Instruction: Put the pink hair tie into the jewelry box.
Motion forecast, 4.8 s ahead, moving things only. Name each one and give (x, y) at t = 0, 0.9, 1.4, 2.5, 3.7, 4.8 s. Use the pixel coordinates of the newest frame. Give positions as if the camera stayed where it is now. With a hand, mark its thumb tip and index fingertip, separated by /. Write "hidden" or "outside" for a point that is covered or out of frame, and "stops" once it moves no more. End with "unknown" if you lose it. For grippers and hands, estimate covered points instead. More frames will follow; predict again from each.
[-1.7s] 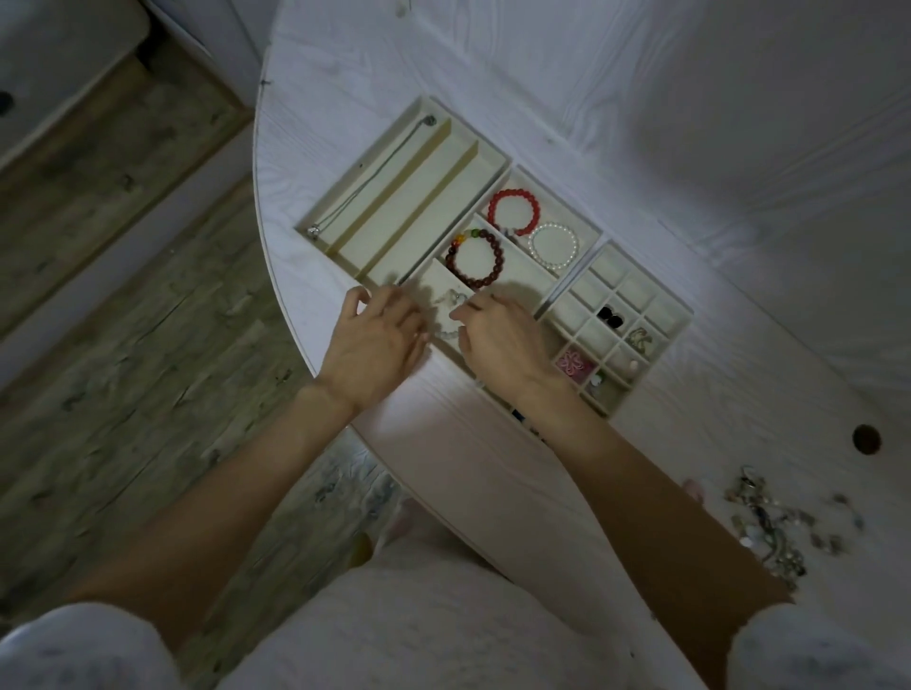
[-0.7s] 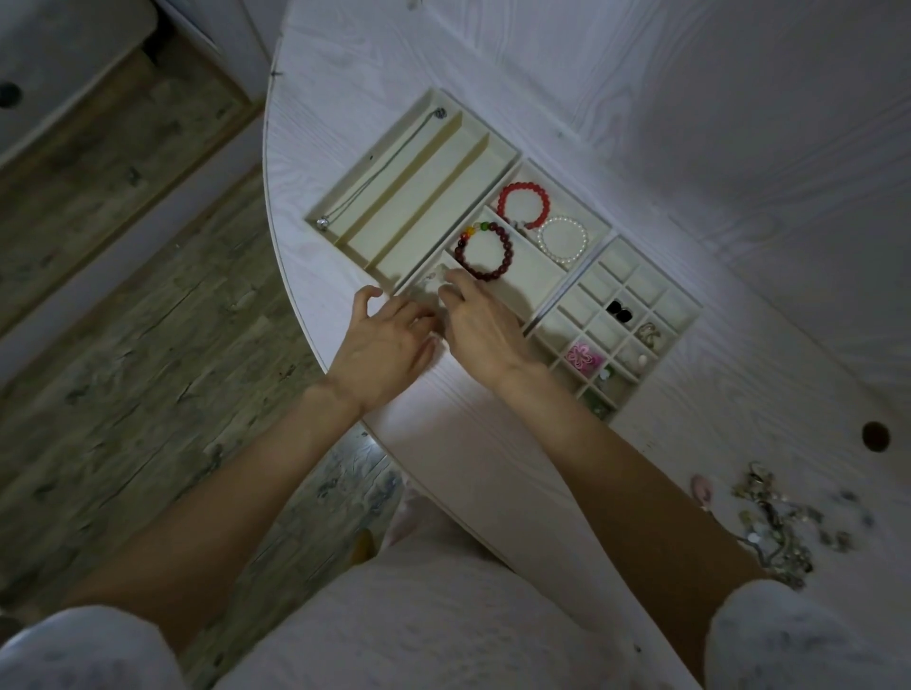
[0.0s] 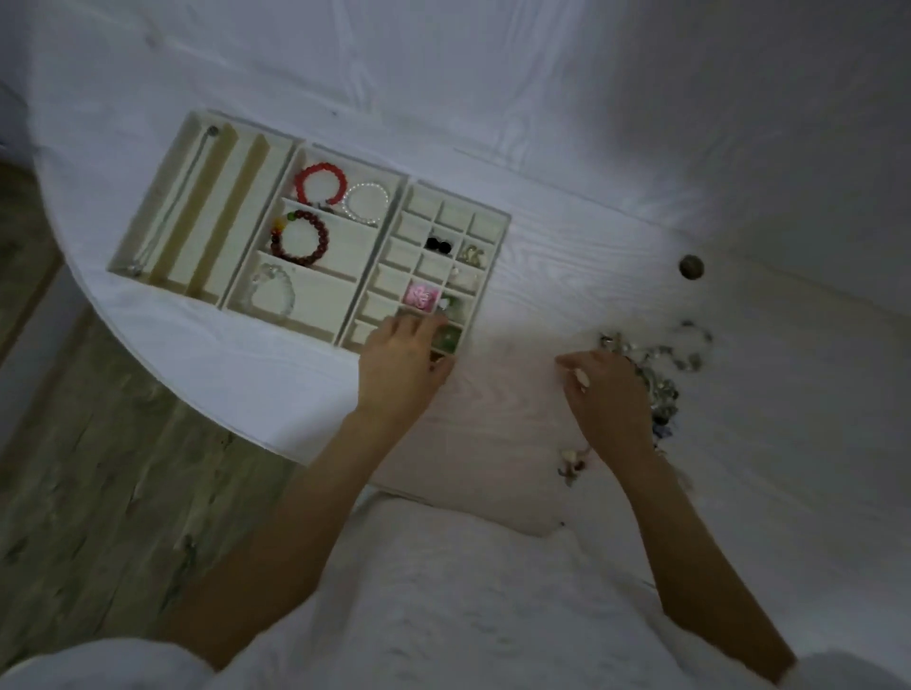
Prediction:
pink hair tie: (581, 377) (542, 363) (499, 347) (407, 323) (406, 318) hidden
left hand: (441, 374)/(436, 336) (445, 362)/(456, 347) (360, 368)/(355, 342) (397, 336)/(394, 324) (403, 332)/(403, 314) (401, 327)/(405, 326)
right hand: (571, 377)/(564, 364) (554, 380)/(561, 376) (497, 341)/(497, 341) (413, 316)/(416, 312) (414, 318)/(410, 320) (416, 318)/(417, 315)

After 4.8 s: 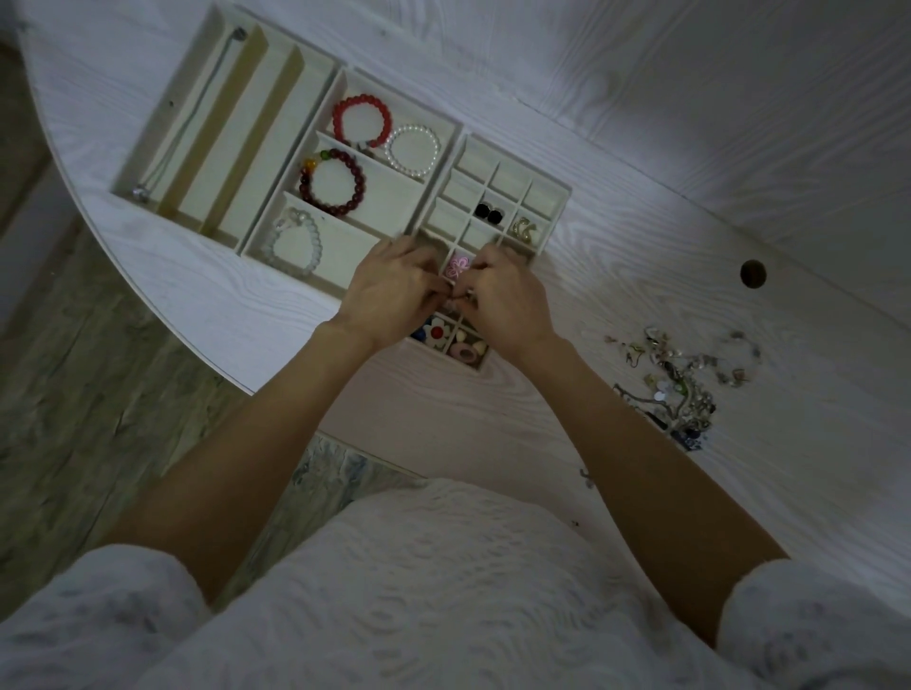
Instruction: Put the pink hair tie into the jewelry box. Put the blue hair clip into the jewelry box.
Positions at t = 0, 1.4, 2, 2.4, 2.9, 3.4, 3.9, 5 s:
pink hair tie with cream bow: (598, 465) (598, 465) (559, 399) (543, 381) (517, 318) (445, 296) (453, 303) (445, 293)
left hand: (434, 300)/(439, 299) (444, 308)/(436, 305) (474, 374)/(474, 360) (475, 376)/(476, 363) (445, 327)/(442, 310) (416, 307)/(412, 305) (437, 306)/(422, 299) (449, 301)/(442, 285)
right hand: (453, 292)/(453, 289) (626, 420)/(620, 411) (564, 401)/(572, 399) (542, 386)/(550, 374) (509, 313)/(497, 308) (448, 288)/(439, 288) (468, 303)/(468, 299) (451, 298)/(454, 293)

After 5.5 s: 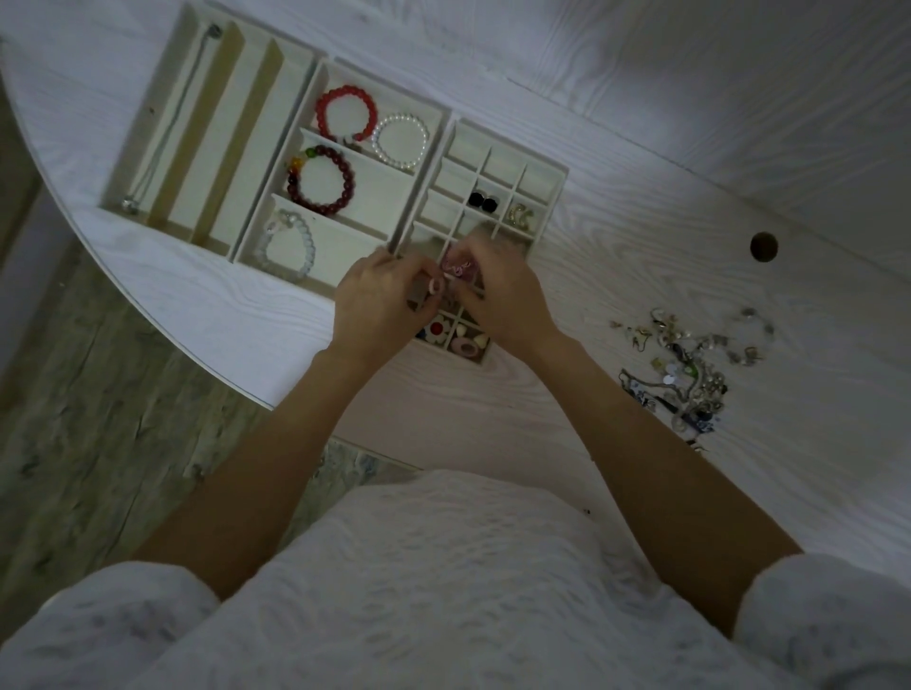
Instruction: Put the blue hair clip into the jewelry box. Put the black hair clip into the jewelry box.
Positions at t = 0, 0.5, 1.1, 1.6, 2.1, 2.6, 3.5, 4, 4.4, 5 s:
left hand: (432, 295)/(428, 280) (432, 288)/(422, 273) (423, 284)/(421, 281) (433, 289)/(424, 288) (442, 291)/(440, 290) (418, 291)/(408, 287) (420, 295)/(416, 282) (429, 295)/(416, 279) (428, 297)/(416, 282) (483, 366)/(470, 337)
right hand: (452, 280)/(449, 262) (441, 288)/(454, 284) (450, 291)/(457, 289) (455, 288)/(456, 286) (458, 281)/(471, 249) (458, 276)/(460, 278) (443, 276)/(444, 295) (447, 288)/(460, 280) (453, 274)/(454, 280) (624, 402)/(650, 372)

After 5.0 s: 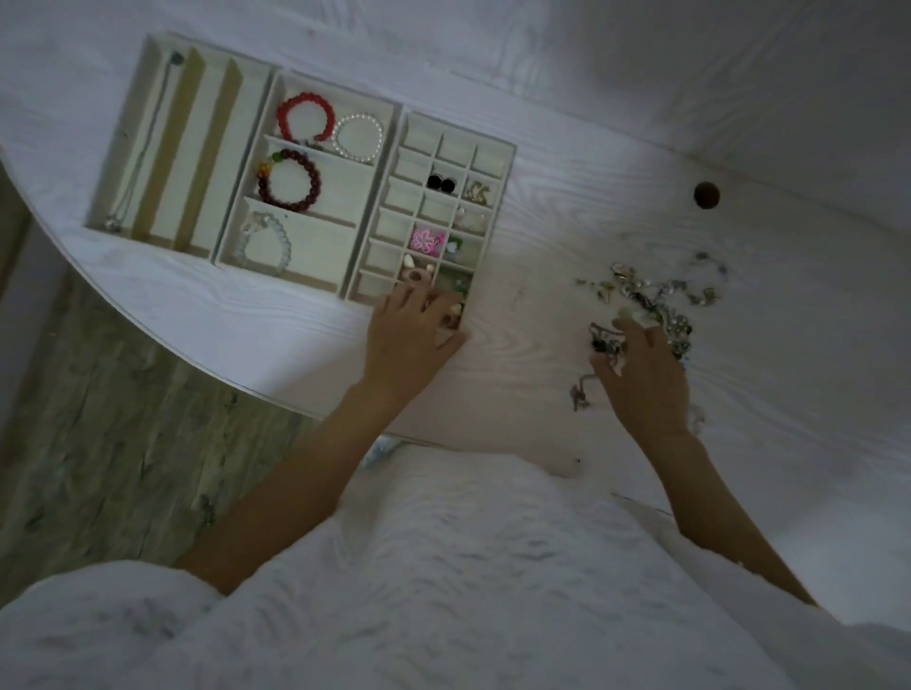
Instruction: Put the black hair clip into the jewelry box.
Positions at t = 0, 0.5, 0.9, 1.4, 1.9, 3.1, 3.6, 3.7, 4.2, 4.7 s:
blue-and-white hair clip with black tassel: (605, 343) (562, 320) (554, 311) (518, 267) (373, 251) (370, 284) (371, 292) stops
left hand: (462, 331)/(447, 308) (461, 327)/(465, 294) (459, 331)/(465, 295) (436, 308)/(437, 295) (358, 310)/(339, 282) (348, 304)/(341, 287) stops
right hand: (598, 351)/(618, 321) (572, 338)/(578, 309) (561, 323)/(567, 311) (521, 272)/(519, 266) (372, 258)/(376, 251) (366, 276)/(384, 279) (387, 287)/(389, 287) (387, 290)/(388, 287) (382, 288)/(375, 277) (390, 292)/(388, 291)

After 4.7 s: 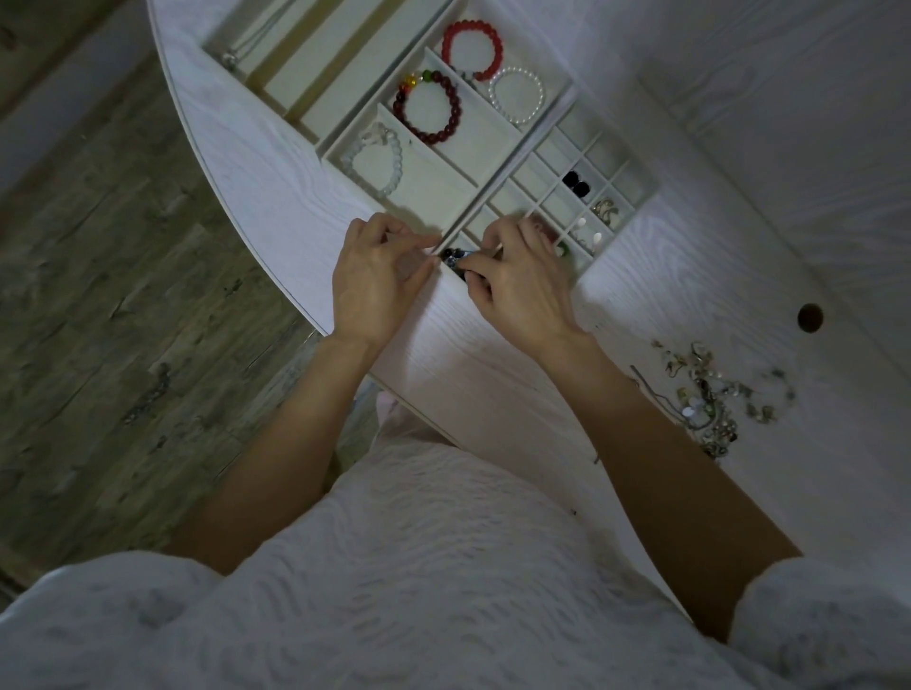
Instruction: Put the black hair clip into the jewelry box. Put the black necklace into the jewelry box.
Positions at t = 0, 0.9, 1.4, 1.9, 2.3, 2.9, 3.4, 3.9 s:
blue-and-white hair clip with black tassel: (709, 457) (709, 457) (709, 457) (696, 466) (704, 469) (746, 472) (613, 312) (472, 236)
left hand: (429, 258)/(433, 237) (531, 346)/(521, 308) (514, 332)/(528, 310) (511, 328)/(528, 306) (516, 327)/(533, 306) (510, 329)/(533, 309) (462, 302)/(456, 280) (451, 281)/(439, 248)
right hand: (478, 268)/(472, 265) (665, 418)/(665, 388) (660, 452)/(672, 426) (686, 457)/(696, 443) (703, 465)/(709, 454) (746, 473)/(741, 464) (594, 309)/(608, 301) (471, 243)/(472, 229)

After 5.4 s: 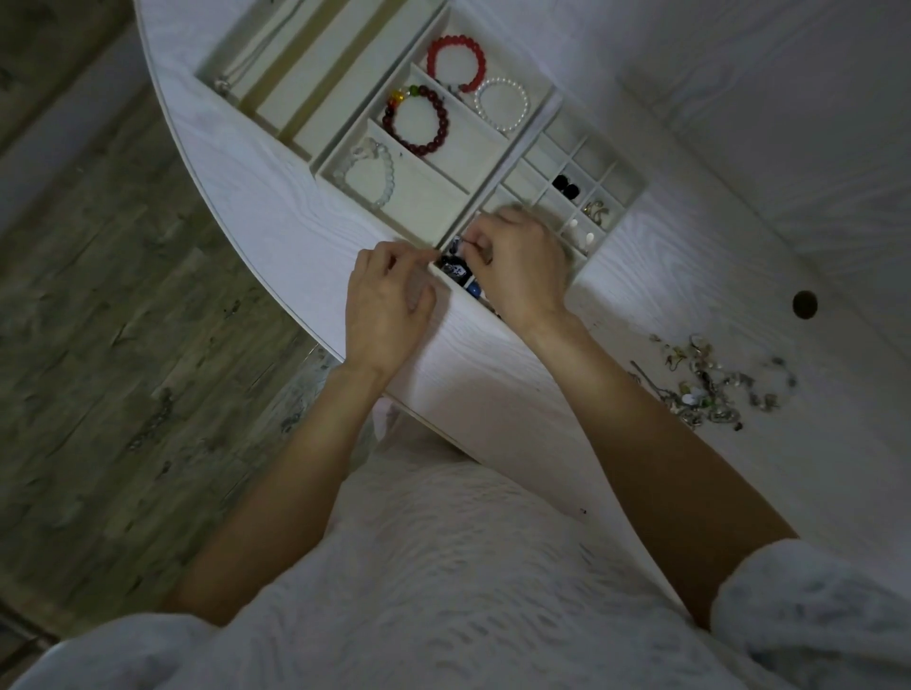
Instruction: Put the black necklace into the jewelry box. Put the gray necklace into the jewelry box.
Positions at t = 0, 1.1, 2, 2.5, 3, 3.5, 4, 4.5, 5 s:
gray chain necklace: hidden hidden hidden (612, 418) (635, 413) (653, 426) (568, 295) (339, 106) outside
left hand: (420, 286)/(432, 252) (415, 286)/(431, 252) (468, 302)/(475, 279) (528, 325)/(531, 310) (614, 363)/(629, 334) (662, 363)/(667, 366) (447, 263)/(460, 270) (247, 181)/(222, 159) (200, 87)/(202, 81)
right hand: (467, 240)/(469, 238) (461, 265)/(463, 252) (548, 310)/(543, 292) (627, 373)/(640, 381) (668, 375)/(665, 376) (637, 381)/(652, 352) (640, 305)/(638, 340) (454, 68)/(447, 66) outside

